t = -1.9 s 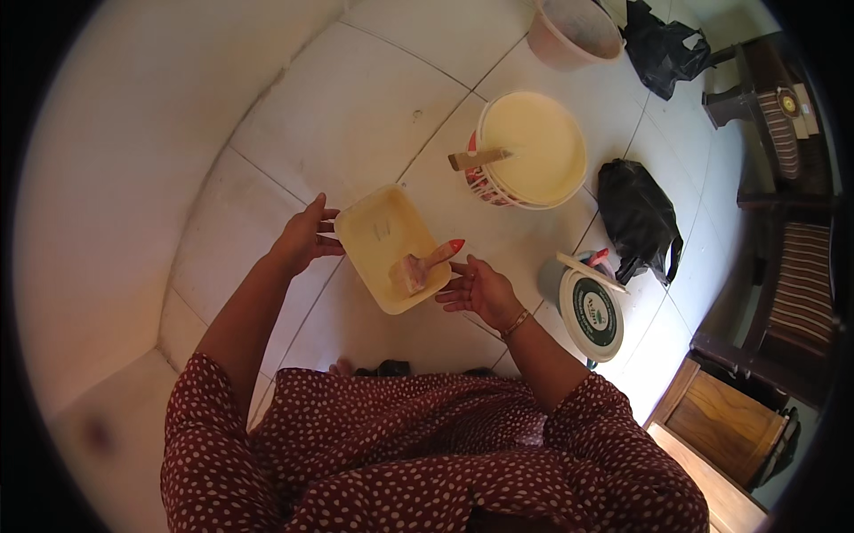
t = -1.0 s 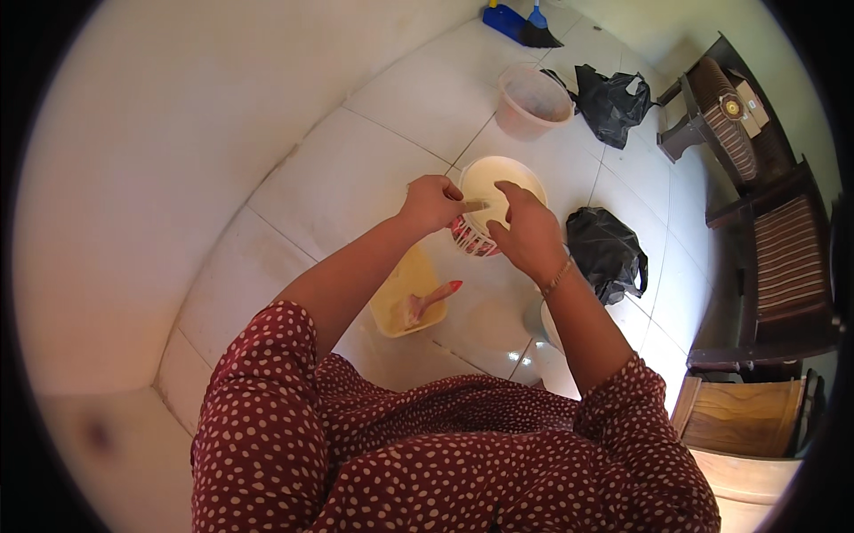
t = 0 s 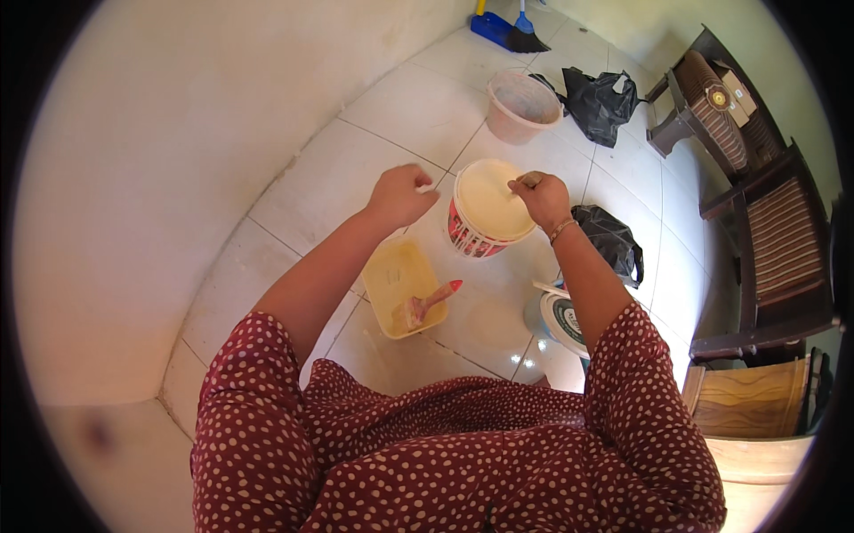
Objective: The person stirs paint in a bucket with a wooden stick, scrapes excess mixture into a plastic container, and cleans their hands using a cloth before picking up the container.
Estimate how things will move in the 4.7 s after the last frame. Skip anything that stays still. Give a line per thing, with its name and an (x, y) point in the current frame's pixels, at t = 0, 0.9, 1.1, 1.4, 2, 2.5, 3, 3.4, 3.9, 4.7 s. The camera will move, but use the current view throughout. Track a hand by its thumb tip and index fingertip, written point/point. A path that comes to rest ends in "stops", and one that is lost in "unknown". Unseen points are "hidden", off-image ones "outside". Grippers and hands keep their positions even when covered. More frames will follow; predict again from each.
red-handled paintbrush: (431, 300) (431, 300) (431, 300) (431, 300) (431, 300) (408, 294) (385, 288) (378, 273) (364, 272) (364, 274)
wooden stirring stick: (519, 188) (509, 202) (502, 187) (519, 193) (510, 188) (499, 183) (498, 196) (509, 198) (504, 191) (518, 188)
left hand: (434, 194)/(424, 182) (366, 278)/(368, 283) (367, 280)/(369, 285) (369, 285)/(369, 288) (373, 275)/(362, 266) (448, 299)/(465, 290) (388, 288)/(380, 277) (379, 268)/(369, 261) (366, 269)/(352, 267) (377, 267)/(369, 269)
right hand: (511, 184)/(517, 185) (495, 199)/(504, 214) (490, 186)/(496, 194) (507, 196)/(519, 202) (501, 188)/(511, 192) (488, 185)/(495, 192) (484, 200)/(496, 206) (501, 196)/(509, 200) (494, 188)/(499, 193) (506, 188)/(514, 191)

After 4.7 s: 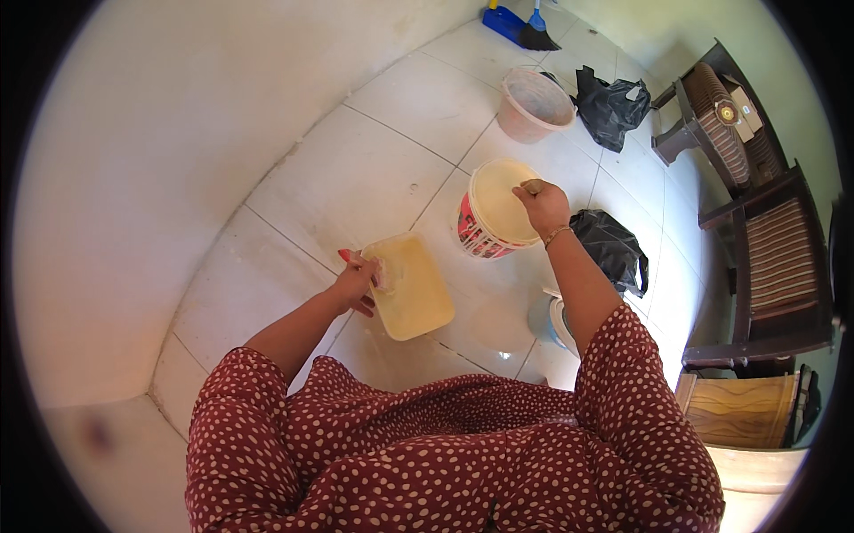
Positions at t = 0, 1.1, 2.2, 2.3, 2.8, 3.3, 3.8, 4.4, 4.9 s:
yellow plastic tray: (408, 285) (412, 297) (413, 293) (409, 292) (407, 291) (414, 276) (411, 278) (416, 269) (412, 268)
red-handled paintbrush: (367, 268) (368, 272) (361, 275) (357, 273) (351, 264) (353, 250) stops
left hand: (379, 261)/(370, 262) (381, 262)/(382, 259) (373, 266)/(376, 276) (369, 265)/(372, 274) (365, 261)/(366, 265) (365, 245)/(370, 253) stops
right hand: (515, 189)/(522, 192) (508, 194)/(512, 201) (523, 201)/(532, 207) (519, 204)/(527, 213) (523, 192)/(533, 194) (519, 183)/(524, 181) (513, 183)/(516, 182) (506, 183)/(508, 186) (509, 201)/(512, 203)

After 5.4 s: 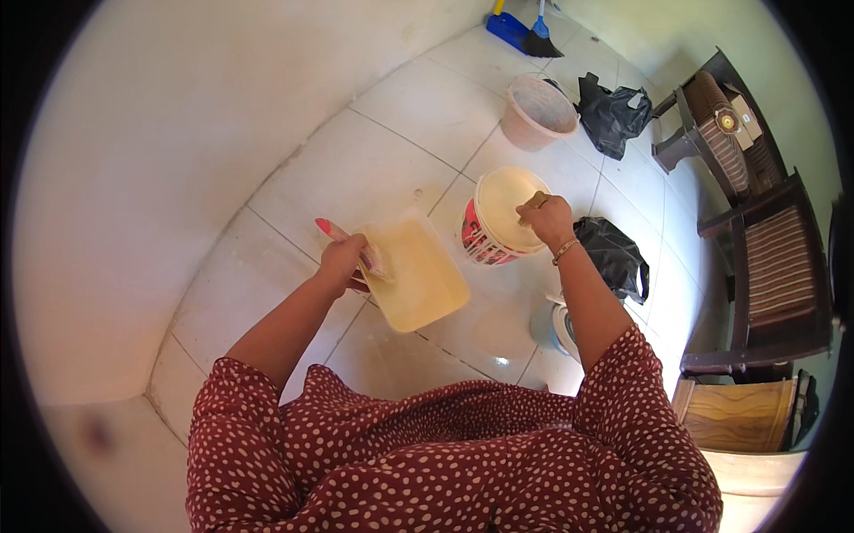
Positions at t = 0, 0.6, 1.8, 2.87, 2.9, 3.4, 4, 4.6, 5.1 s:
yellow plastic tray: (415, 272) (416, 272) (423, 282) (422, 280) (423, 280) (426, 282) (428, 282) (428, 286) (434, 288)
red-handled paintbrush: (352, 245) (355, 245) (366, 253) (362, 253) (364, 253) (367, 254) (370, 255) (370, 257) (375, 259)
left hand: (366, 240)/(368, 250) (368, 240)/(373, 248) (379, 249)/(384, 256) (377, 249)/(383, 257) (377, 249)/(383, 256) (380, 251)/(388, 258) (382, 250)/(390, 256) (384, 253)/(391, 259) (391, 255)/(396, 262)

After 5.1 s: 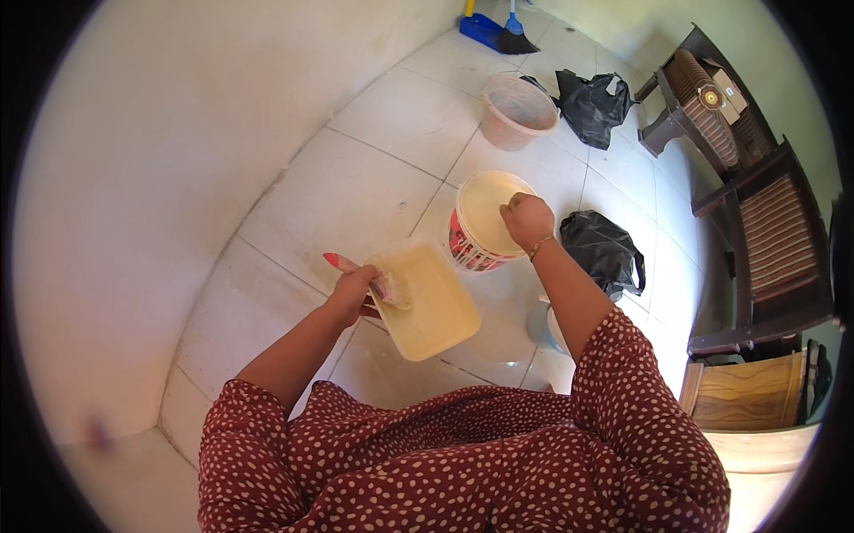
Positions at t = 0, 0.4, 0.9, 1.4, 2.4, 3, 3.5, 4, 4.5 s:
yellow plastic tray: (424, 298) (418, 295) (417, 292) (410, 284) (407, 282) (398, 286) (409, 293) stops
red-handled paintbrush: (364, 276) (361, 275) (359, 272) (350, 265) (360, 271) (355, 281) (380, 312) (390, 321) (382, 319)
wooden stirring stick: (512, 203) (501, 194) (529, 213) (560, 199) (582, 208) (417, 296) (415, 317) (412, 319) (412, 322)
left hand: (378, 271)/(386, 276) (374, 270)/(381, 275) (372, 267)/(380, 271) (365, 256)/(374, 260) (374, 260)/(381, 263) (371, 277)/(359, 275) (400, 315)/(382, 306) (413, 335)/(391, 311) (367, 189)/(360, 205)
right hand: (498, 208)/(512, 211) (494, 189)/(500, 193) (524, 206)/(528, 215) (574, 196)/(574, 194) (638, 203)/(629, 206) (426, 302)/(428, 290) (424, 352)/(414, 329) (425, 379)/(421, 332) (563, 223)/(556, 229)

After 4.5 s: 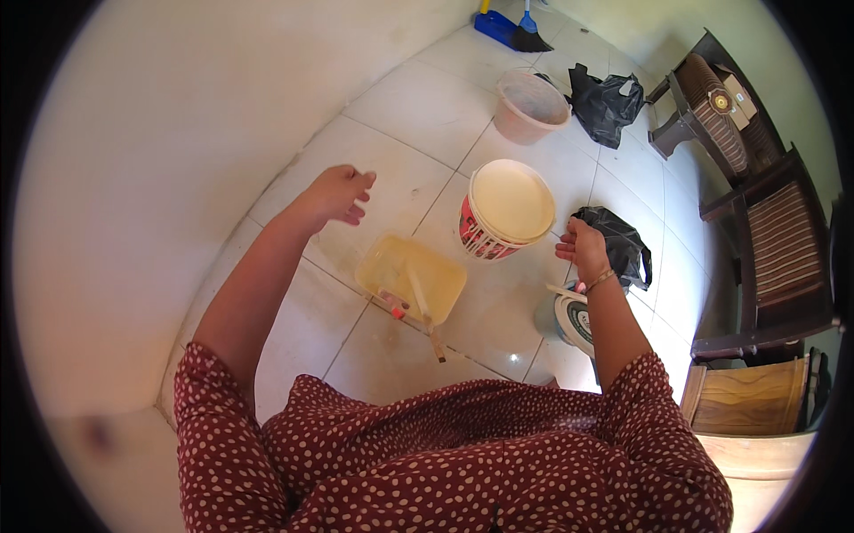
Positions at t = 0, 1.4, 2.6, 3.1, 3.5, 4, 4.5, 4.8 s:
white paint bucket with red label: (507, 209) (498, 215) (517, 239) (510, 232) (503, 225) stops
left hand: (374, 173)/(367, 190) (467, 140)/(467, 181) (482, 179)/(473, 192) (500, 146)/(486, 185) (468, 158)/(462, 201) (464, 147)/(466, 192) (409, 135)/(416, 169) (290, 129)/(314, 152)
right hand: (572, 218)/(565, 225) (544, 226)/(536, 216) (556, 265)/(557, 245) (551, 257)/(548, 237) (558, 226)/(552, 225) (544, 225)/(536, 235) (592, 220)/(588, 228) (503, 311)/(503, 298)

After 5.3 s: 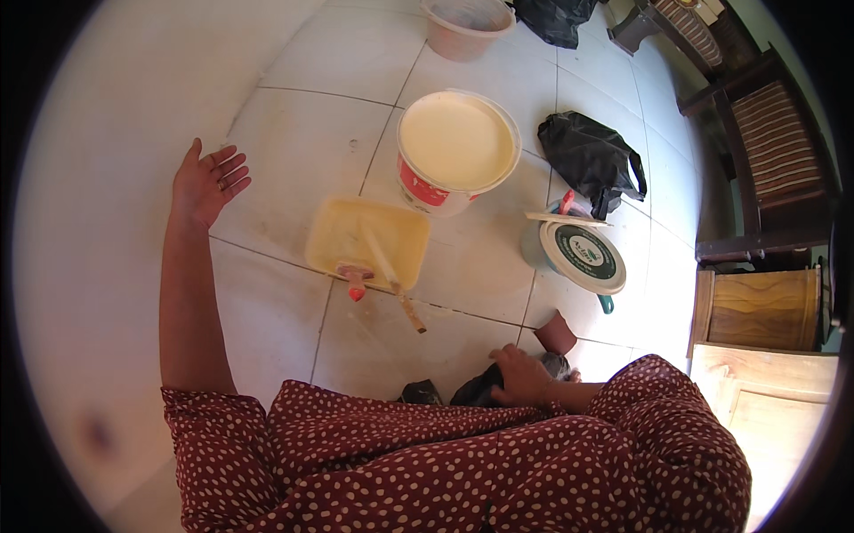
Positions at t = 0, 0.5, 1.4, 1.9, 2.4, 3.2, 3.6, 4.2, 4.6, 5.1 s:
left hand: (199, 140)/(235, 149) (217, 123)/(249, 135) (371, 86)/(379, 112) (407, 69)/(421, 111) (241, 170)/(250, 187) (234, 236)/(246, 245) (283, 268)/(313, 288) (270, 240)/(313, 245) (274, 197)/(293, 212) (392, 84)/(385, 106)
right hand: (499, 381)/(498, 352) (511, 383)/(508, 376) (521, 120)/(517, 136) (516, 128)/(509, 135) (536, 137)/(523, 147) (506, 94)/(503, 108) (496, 71)/(490, 97) (501, 80)/(498, 97) (518, 123)/(515, 132) (528, 132)/(526, 143)

